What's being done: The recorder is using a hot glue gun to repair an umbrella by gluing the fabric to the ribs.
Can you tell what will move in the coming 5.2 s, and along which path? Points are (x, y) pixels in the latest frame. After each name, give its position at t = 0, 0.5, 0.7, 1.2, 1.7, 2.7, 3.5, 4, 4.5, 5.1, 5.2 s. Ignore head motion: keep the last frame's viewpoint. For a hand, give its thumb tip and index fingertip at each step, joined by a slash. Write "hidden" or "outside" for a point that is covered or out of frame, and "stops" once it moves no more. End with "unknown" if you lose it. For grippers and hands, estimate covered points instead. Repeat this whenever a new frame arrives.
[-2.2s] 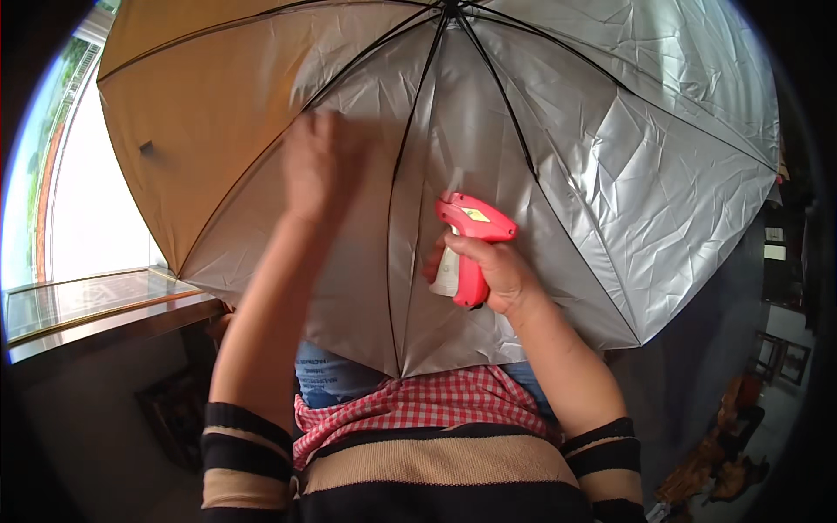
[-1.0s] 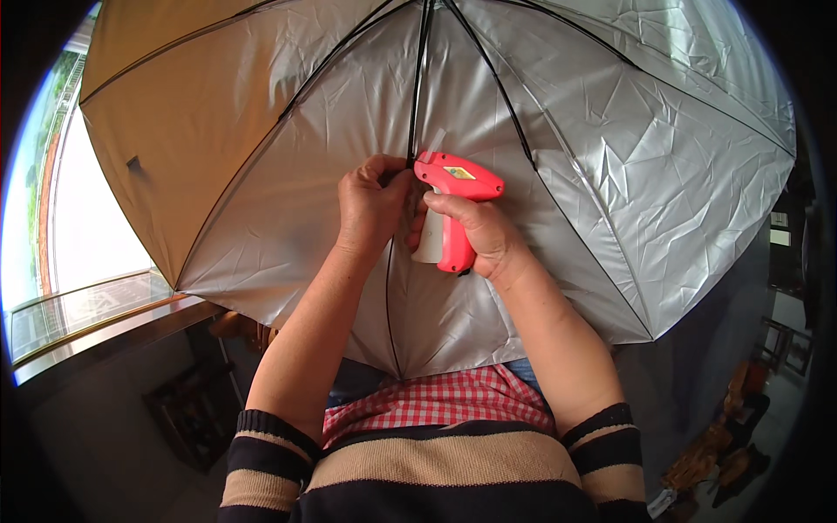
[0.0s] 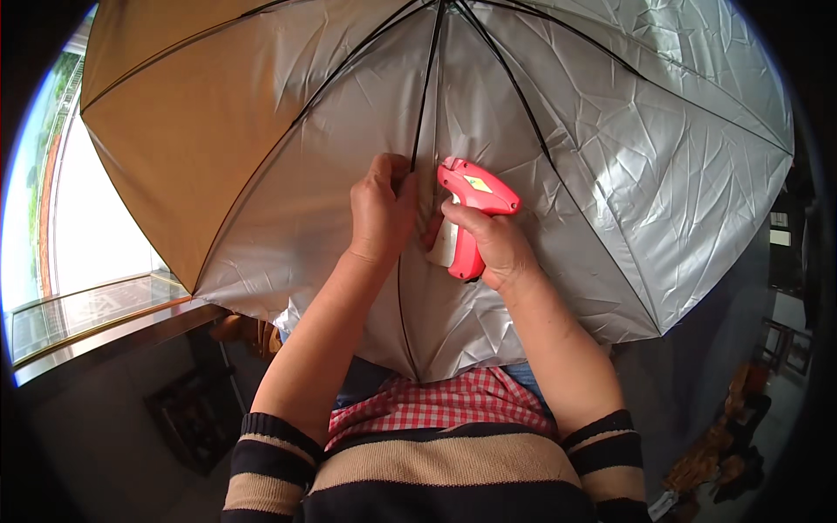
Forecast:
red tagging gun with yellow label: (471, 212) (472, 212) (471, 212) (468, 206) (470, 231) (464, 213) (485, 194) (466, 207) (465, 211) (461, 205) (495, 191)
left hand: (409, 174)/(404, 169) (420, 177)/(422, 172) (420, 177)/(422, 173) (420, 177)/(421, 168) (396, 174)/(387, 164) (412, 180)/(413, 174) (354, 160)/(356, 151) (398, 176)/(387, 169) (410, 178)/(412, 171) (394, 173)/(395, 162) (349, 154)/(349, 144)
right hand: (451, 203)/(446, 194) (451, 207)/(443, 205) (448, 210)/(441, 209) (440, 197)/(435, 193) (448, 229)/(444, 222) (441, 207)/(430, 202) (464, 187)/(451, 193) (441, 206)/(439, 193) (441, 206)/(429, 200) (437, 196)/(429, 196) (474, 185)/(459, 194)

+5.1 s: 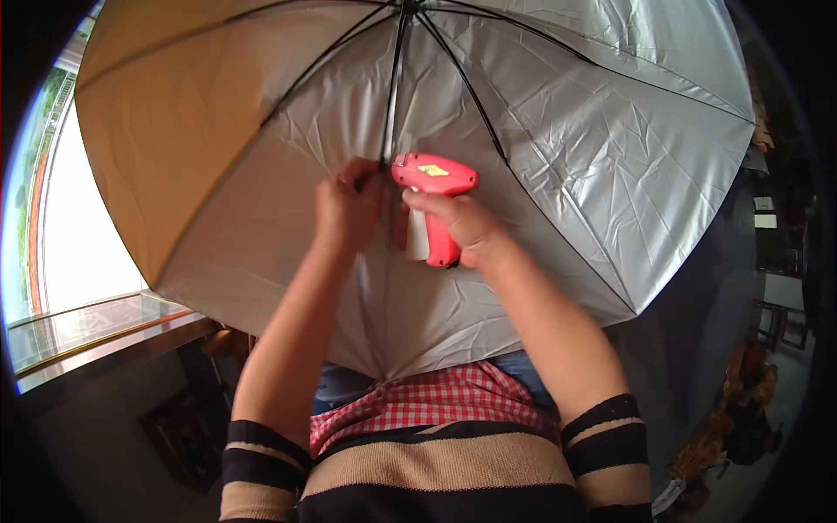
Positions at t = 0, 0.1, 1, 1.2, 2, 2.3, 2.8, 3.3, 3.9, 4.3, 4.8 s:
brown umbrella with silver lining: (412, 124) (404, 133) (405, 135) (406, 136) (402, 139) (403, 139) (401, 141) (404, 139) (401, 120) (393, 133) (385, 122)
red tagging gun with yellow label: (435, 200) (467, 183) (436, 213) (439, 208) (489, 178) (445, 229) (430, 212) (433, 209) (435, 204) (465, 226) (647, 363)
left hand: (371, 176)/(371, 165) (327, 160)/(327, 150) (385, 184)/(383, 175) (386, 181)/(386, 175) (313, 153)/(314, 144) (361, 166)/(352, 157) (374, 182)/(371, 173) (380, 182)/(381, 175) (359, 173)/(358, 164) (355, 207)/(350, 164) (368, 247)/(361, 214)
right hand: (411, 192)/(404, 194) (446, 178)/(433, 189) (413, 207)/(407, 201) (415, 204)/(406, 203) (459, 179)/(445, 188) (422, 228)/(415, 224) (409, 209)/(400, 197) (410, 208)/(403, 209) (415, 191)/(407, 194) (452, 217)/(437, 225) (648, 366)/(629, 342)

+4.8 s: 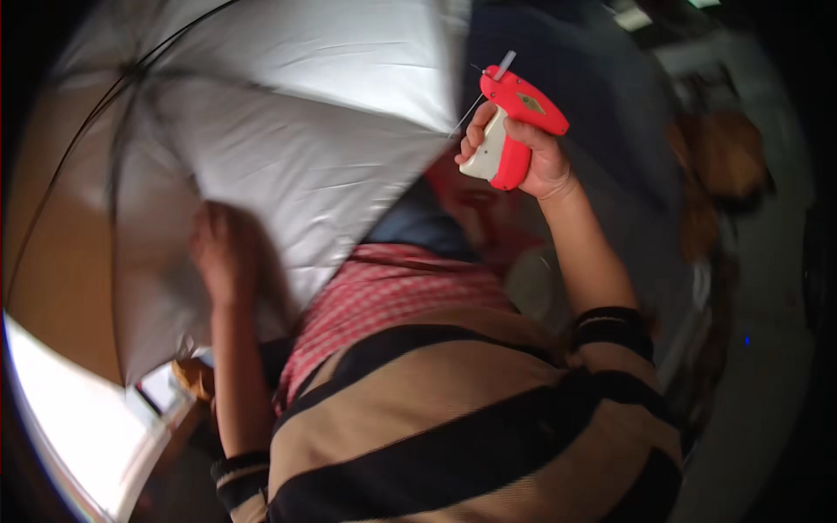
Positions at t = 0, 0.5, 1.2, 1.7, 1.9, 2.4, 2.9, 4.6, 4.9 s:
brown umbrella with silver lining: (196, 131) (168, 97) (146, 84) hidden hidden hidden outside (543, 102) hidden
left hand: (243, 225)/(223, 207) (252, 218)/(230, 199) (264, 213)/(252, 190) (207, 334)/(294, 251) (327, 342)/(369, 336) (351, 373)/(369, 379) (322, 195)/(338, 230) (222, 389)/(217, 387) (281, 407)/(265, 410)
right hand: (513, 127)/(482, 126) (505, 238)/(512, 209) unknown

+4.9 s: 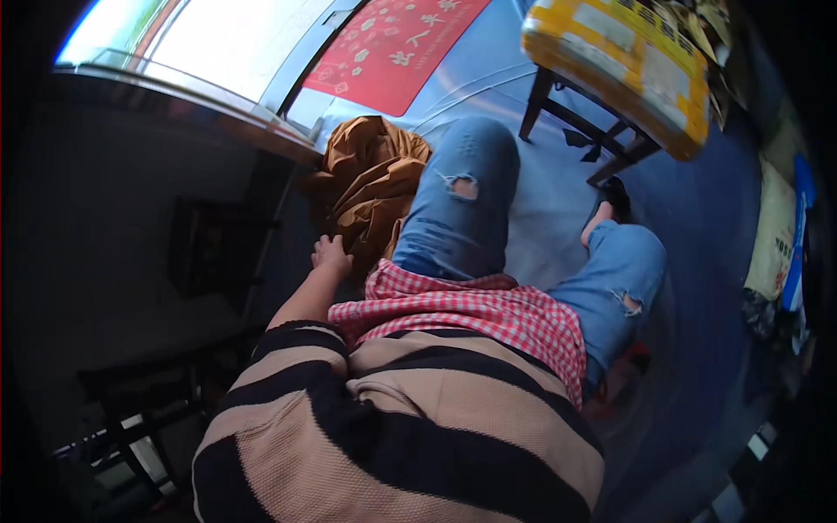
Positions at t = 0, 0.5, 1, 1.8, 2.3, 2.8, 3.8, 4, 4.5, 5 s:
brown umbrella with silver lining: hidden (395, 227) (395, 227) (389, 224) (298, 148) hidden (502, 227) (492, 198) (517, 209) (582, 261)
left hand: (349, 258)/(338, 239) (418, 257)/(396, 241) (401, 239)/(402, 234) (402, 219)/(393, 218) (244, 26)/(262, 37) unknown
right hand: (672, 382)/(674, 368) (717, 437)/(730, 422) (747, 401)/(751, 384) (743, 391)/(746, 370) (622, 300)/(617, 278) (646, 217)/(655, 164) (595, 276)/(589, 262) (582, 272)/(582, 259) (579, 285)/(586, 281) (593, 304)/(600, 285)

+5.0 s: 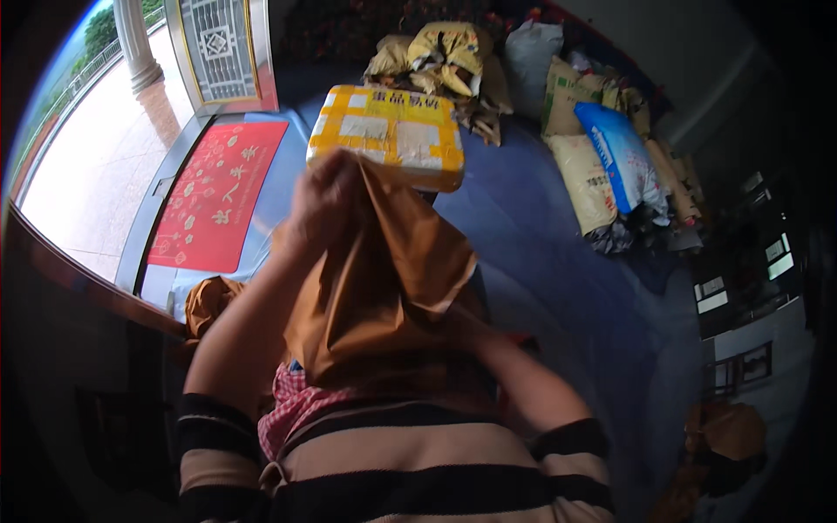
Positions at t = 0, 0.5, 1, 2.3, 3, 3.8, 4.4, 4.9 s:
brown umbrella with silver lining: (379, 281) (574, 161) (649, 114) (718, 130) (698, 123) (737, 103) (525, 12) (375, 160)
left hand: (352, 162)/(361, 153) (508, 269)/(506, 265) (567, 285)/(556, 311) (423, 7)/outside outside (594, 367)/(601, 389) (629, 376)/(634, 278) (339, 320)/(356, 300)
right hand: (427, 316)/(423, 301) (522, 186)/(517, 195) (625, 147)/(610, 153) (713, 207)/(704, 214) (740, 170)/(727, 184) (720, 128)/(704, 123) (598, 21)/(582, 20) (509, 105)/(486, 112)

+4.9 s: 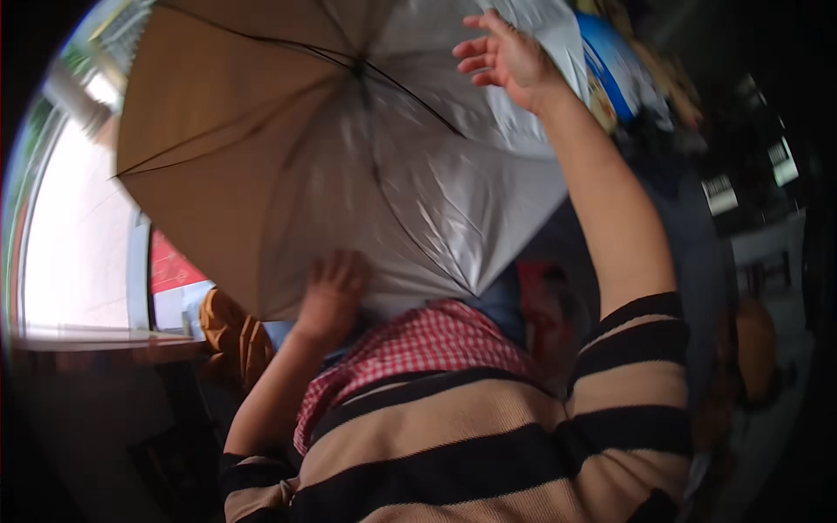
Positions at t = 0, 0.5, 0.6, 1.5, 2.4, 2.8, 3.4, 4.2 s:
brown umbrella with silver lining: (356, 111) (389, 180) (388, 184) (410, 114) (398, 110) (394, 113) stops
red tagging gun with blue label: hidden hidden (578, 330) (567, 330) (430, 139) (428, 138) (430, 135) (457, 131)
left hand: (352, 295)/(366, 270) (318, 284)/(335, 252) (352, 292)/(372, 256) (412, 318)/(414, 298) (381, 138)/(378, 134) (386, 139)/(384, 135) (384, 141)/(382, 135) (371, 128)/(370, 125)
right hand: (498, 18)/(472, 31) (592, 320)/(588, 324) (569, 334)/(571, 329) (563, 331)/(567, 325) (420, 129)/(410, 137) (420, 126)/(408, 136) (421, 123)/(408, 136) (444, 121)/(434, 135)

